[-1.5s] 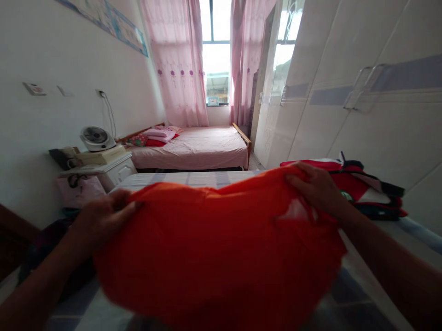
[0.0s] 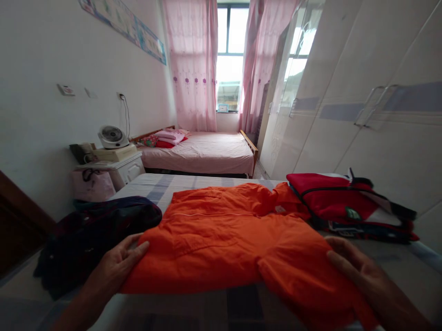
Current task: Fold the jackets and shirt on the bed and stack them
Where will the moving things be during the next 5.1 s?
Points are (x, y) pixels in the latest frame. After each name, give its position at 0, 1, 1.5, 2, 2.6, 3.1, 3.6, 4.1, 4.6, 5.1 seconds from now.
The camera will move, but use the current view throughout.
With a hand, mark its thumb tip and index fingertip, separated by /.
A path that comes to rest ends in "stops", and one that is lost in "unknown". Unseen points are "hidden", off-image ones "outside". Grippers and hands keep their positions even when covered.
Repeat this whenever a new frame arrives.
orange hooded jacket: (238, 246) (238, 250) (229, 234) (229, 224) (231, 212) (233, 211) (235, 222) (232, 223) (237, 224) (237, 227)
left hand: (151, 241)/(151, 233) (173, 217)/(169, 216) (183, 201)/(182, 205) (184, 180)/(183, 177) (172, 215)/(168, 208) (166, 212)/(166, 199) (170, 225)/(170, 217) (201, 232)/(205, 219) (192, 227)/(196, 219) (182, 196)/(181, 191)
right hand: (323, 250)/(317, 240) (308, 226)/(307, 218) (273, 195)/(270, 196) (268, 176)/(267, 179) (296, 232)/(293, 223) (293, 218)/(289, 216) (299, 244)/(296, 244) (245, 227)/(242, 211) (243, 230)/(241, 216) (242, 230)/(241, 216)

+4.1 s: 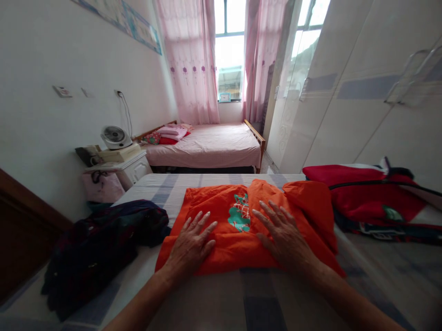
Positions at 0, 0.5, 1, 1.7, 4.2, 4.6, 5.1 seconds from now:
orange hooded jacket: (245, 230) (250, 229) (250, 231) (249, 229) (255, 231) (252, 229) (254, 234)
left hand: (211, 241)/(215, 224) (201, 234)/(205, 224) (188, 198)/(186, 192) (205, 202)/(210, 192) (230, 198)/(226, 186) (205, 240)/(200, 226) (194, 232)/(196, 218)
right hand: (261, 234)/(256, 215) (257, 236)/(254, 219) (257, 236)/(253, 219) (257, 236)/(253, 218) (301, 220)/(292, 205) (297, 211)/(288, 207) (289, 217)/(280, 211)

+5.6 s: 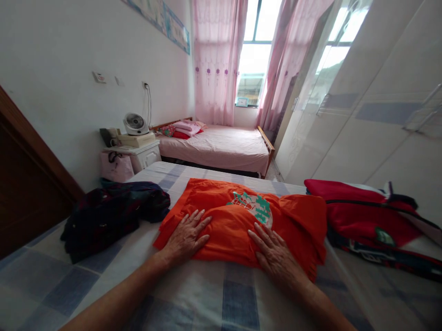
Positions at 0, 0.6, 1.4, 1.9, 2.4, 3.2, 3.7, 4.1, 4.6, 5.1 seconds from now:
left hand: (208, 236)/(212, 218) (223, 196)/(226, 190) (234, 219)/(236, 207) (235, 218)/(236, 206) (234, 219)/(236, 206) (234, 219)/(236, 207) (234, 219)/(237, 208) (233, 220)/(236, 208) (207, 193)/(212, 187) (184, 202)/(190, 201)
right hand: (257, 253)/(248, 233) (271, 191)/(267, 187) (264, 210)/(258, 208) (275, 189)/(271, 191) (273, 175)/(271, 164) (261, 178)/(265, 184) unknown

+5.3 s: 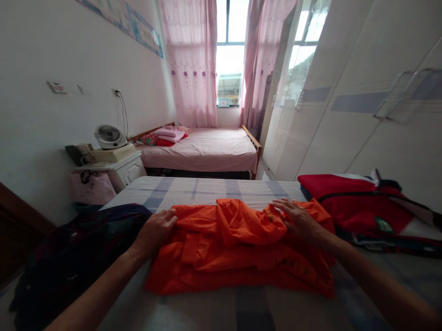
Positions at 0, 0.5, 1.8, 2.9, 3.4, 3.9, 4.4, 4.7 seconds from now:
orange hooded jacket: (242, 248) (240, 248) (247, 246) (245, 248) (246, 248) (254, 252) (252, 253) (246, 248)
left hand: (170, 225)/(176, 225) (176, 236)/(176, 243) (226, 201)/(221, 197) (191, 233)/(185, 227) (197, 242)/(192, 243) (243, 310)/outside (224, 268)/(231, 267) (182, 224)/(182, 219)
right hand: (281, 220)/(269, 208) (281, 212)/(276, 208) (284, 233)/(275, 225) (279, 213)/(270, 208) (285, 228)/(278, 232) unknown

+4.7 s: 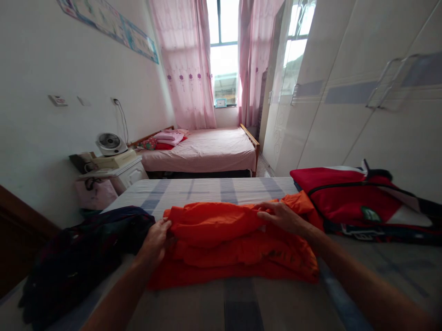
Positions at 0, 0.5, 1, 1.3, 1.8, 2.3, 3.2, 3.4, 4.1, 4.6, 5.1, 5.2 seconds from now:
orange hooded jacket: (235, 242) (231, 239) (226, 239) (229, 239) (233, 239) (233, 239) (221, 241) (224, 241) (225, 240) (228, 238) (187, 242) (184, 243)
left hand: (174, 221)/(173, 217) (197, 232)/(201, 215) (201, 232)/(200, 217) (222, 237)/(223, 218) (227, 243)/(226, 224) (232, 248)/(232, 230) (278, 215)/(279, 215) (265, 210)/(268, 212) (281, 259)/(277, 242) (277, 263)/(269, 237) (162, 239)/(185, 228) (145, 263)/(162, 249)
right hand: (260, 210)/(254, 212) (236, 218)/(230, 204) (290, 211)/(293, 197) (308, 222)/(318, 218) (332, 207)/(329, 204) unknown

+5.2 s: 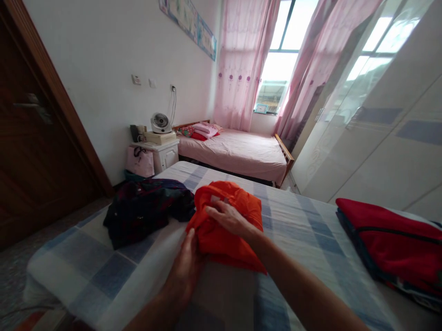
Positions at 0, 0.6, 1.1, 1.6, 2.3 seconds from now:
orange hooded jacket: (230, 228) (228, 229) (262, 238) (257, 249) (254, 257)
left hand: (197, 231)/(207, 226) (209, 243)/(211, 240) (231, 212)/(234, 212) (253, 260)/(257, 237) (238, 200)/(240, 198)
right hand: (209, 208)/(212, 212) (242, 201)/(244, 206) (291, 233)/(280, 235) (274, 253)/(271, 232) (276, 210)/(271, 211)

